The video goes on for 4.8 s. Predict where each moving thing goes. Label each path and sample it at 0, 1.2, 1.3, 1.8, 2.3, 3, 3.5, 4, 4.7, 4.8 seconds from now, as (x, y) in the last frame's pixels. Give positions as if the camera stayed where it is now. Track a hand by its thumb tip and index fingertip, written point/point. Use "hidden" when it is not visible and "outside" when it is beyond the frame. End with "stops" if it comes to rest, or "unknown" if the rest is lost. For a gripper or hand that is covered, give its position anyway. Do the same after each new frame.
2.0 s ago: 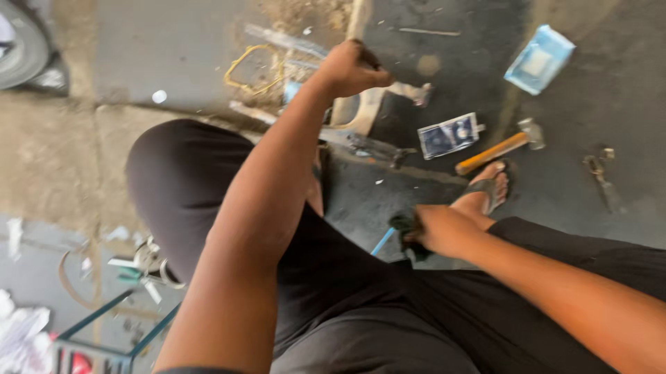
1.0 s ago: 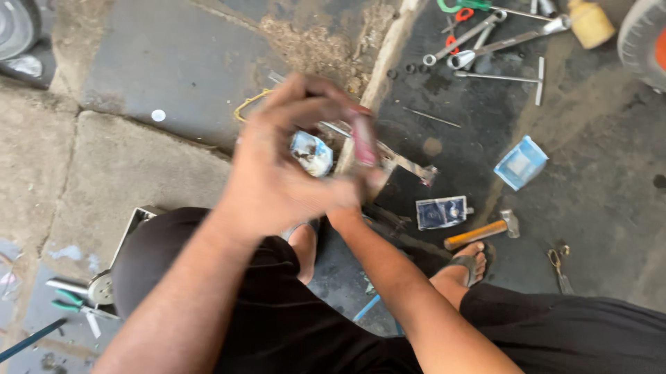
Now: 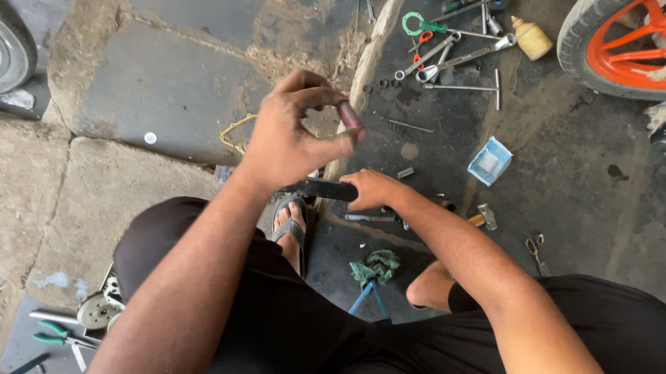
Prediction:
grease-coated metal bushing: (349, 116) (484, 212) (485, 214) (489, 212) (481, 207) hidden hidden hidden (462, 194) (461, 195)
black motorcycle swingarm: (331, 190) (417, 199) (425, 199) (428, 201) (423, 196) (427, 192) (405, 179) (409, 169) (350, 171) (347, 172)
hammer with orange handle: (479, 219) (479, 219) (479, 219) (479, 219) (479, 219) (479, 219) (479, 219) (462, 211) (492, 240) (480, 242)
left hand: (354, 138)/(341, 102) (488, 225)/(489, 201) (489, 225)/(490, 203) (496, 219)/(488, 205) (491, 208)/(482, 192) (490, 201)/(481, 184) (474, 196)/(472, 179) (473, 192)/(468, 174) (463, 210)/(468, 186) (463, 209)/(467, 188)
right hand: (352, 207)/(340, 185) (402, 187)/(398, 182) (406, 187)/(402, 182) (399, 193)/(402, 185) (381, 203)/(398, 182) (376, 240)/(371, 236) (429, 229)/(434, 231) (470, 197)/(499, 206) (501, 219)/(492, 219) (490, 220)/(491, 222)

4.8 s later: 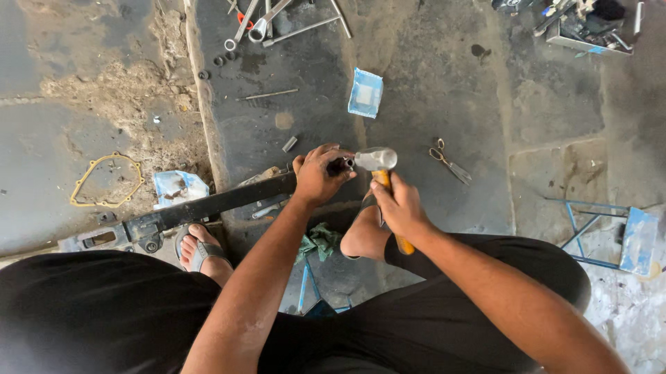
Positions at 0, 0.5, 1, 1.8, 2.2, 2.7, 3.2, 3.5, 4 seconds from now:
hammer with orange handle: (388, 194) (379, 191) (376, 192) (375, 188) (378, 194) (371, 187) (365, 183) stops
left hand: (355, 177)/(349, 155) (353, 173)/(346, 157) (352, 173)/(346, 158) (346, 181)/(343, 147) (327, 175)/(334, 135) stops
right hand: (374, 182)/(379, 180) (363, 184)/(369, 181) (361, 185)/(370, 177) (361, 182)/(371, 178) (363, 184)/(372, 170) (358, 185)/(367, 180) stops

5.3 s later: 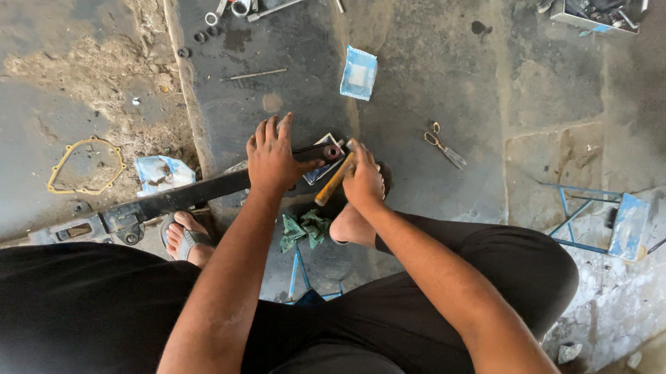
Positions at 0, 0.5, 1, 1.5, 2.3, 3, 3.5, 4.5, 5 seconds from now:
steel sleeve bushing: (278, 131) (278, 131) (278, 131) (278, 131) (278, 131) (278, 131) (278, 131) (284, 117) (286, 111)
green cloth rag: (304, 230) (304, 230) (304, 230) (304, 230) (304, 230) (301, 241) (363, 178) (445, 141) (440, 59)
left hand: (320, 165)/(286, 113) (318, 164)/(287, 113) (319, 166)/(288, 115) (319, 163)/(292, 121) (317, 155)/(294, 124) (311, 150)/(297, 134) (358, 160)/(361, 166) (359, 86)/(367, 83) (293, 116)/(277, 103)
right hand: (347, 163)/(351, 132) (342, 175)/(327, 148) (345, 177)/(329, 152) (345, 189)/(331, 153) (338, 185)/(334, 147) (296, 241)/(298, 236) (361, 214)/(356, 155) (459, 149)/(462, 145) (458, 80)/(454, 62)

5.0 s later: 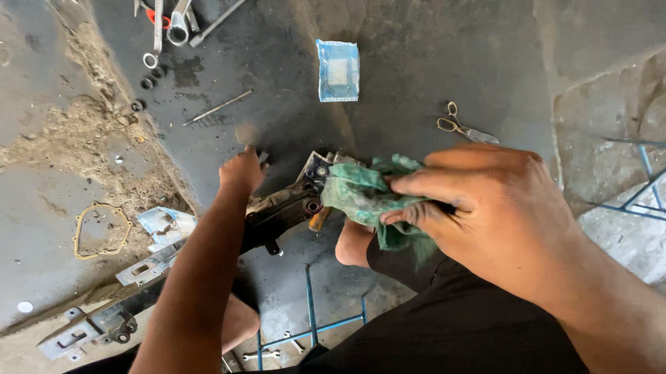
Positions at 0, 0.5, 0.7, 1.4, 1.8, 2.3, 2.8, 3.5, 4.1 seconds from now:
steel sleeve bushing: (262, 158) (212, 192) (115, 329) hidden hidden hidden hidden hidden hidden
green cloth rag: (377, 197) (243, 305) outside (270, 324) (261, 328) stops
dark blue grease pouch: (316, 173) (316, 173) (316, 173) (316, 173) (325, 176) hidden hidden hidden (308, 252)
left hand: (270, 163)/(251, 150) (214, 213)/(226, 226) outside/(136, 363) outside outside/(219, 360) (246, 318)/(239, 298) (228, 372)/(233, 333) (270, 337)/(268, 312) outside
right hand: (414, 214)/(404, 186) (280, 243)/(270, 221) outside (301, 330)/(282, 303) (312, 211)/(309, 185) unknown

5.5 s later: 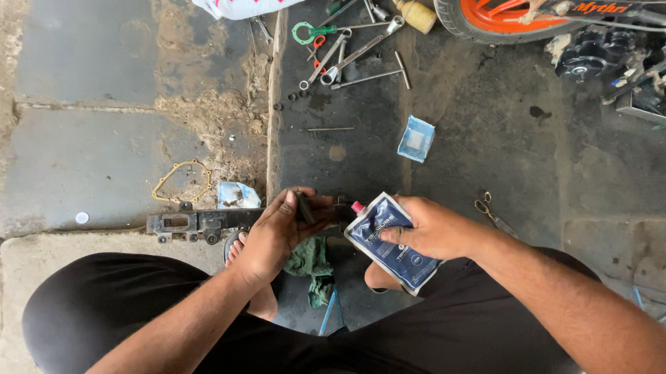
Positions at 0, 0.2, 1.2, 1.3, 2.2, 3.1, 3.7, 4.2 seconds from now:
steel sleeve bushing: (304, 208) (309, 206) (335, 225) (335, 225) (341, 251) (370, 269) (359, 275) hidden
dark blue grease pouch: (394, 243) (388, 257) (394, 273) (394, 274) (375, 239) (348, 273) (331, 279) (337, 270)
left hand: (290, 194)/(314, 194) (310, 207)/(322, 200) (327, 229)/(336, 210) (328, 230)/(337, 211) (334, 248)/(344, 238) (374, 261)/(385, 254) (373, 263)/(384, 257) (366, 267)/(373, 255)
right hand: (380, 235)/(373, 226) (373, 241)/(372, 240) (371, 249)/(368, 243) (371, 250)/(366, 245) (371, 220)/(364, 220) unknown

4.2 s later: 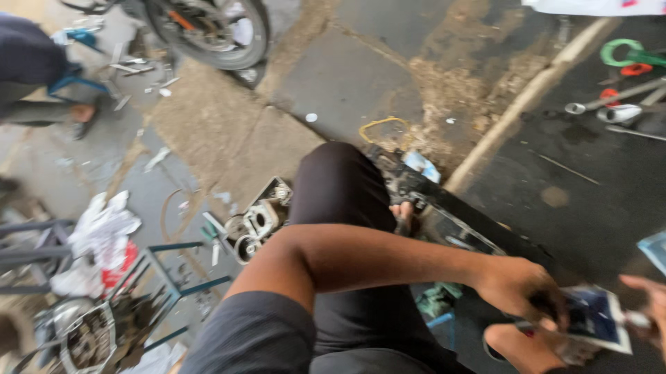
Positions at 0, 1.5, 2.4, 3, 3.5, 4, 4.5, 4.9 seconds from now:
steel sleeve bushing: hidden (581, 275) (589, 281) (586, 288) (581, 292) (576, 289) (583, 296) (581, 303)
dark blue grease pouch: (590, 318) outside stops
left hand: (554, 333)/(568, 330) (580, 269)/(596, 264) (583, 262)/(596, 254) (586, 273)/(615, 272) (579, 269)/(589, 271) (573, 275)/(578, 273) (584, 276)/(580, 278) (585, 285)/(583, 281)

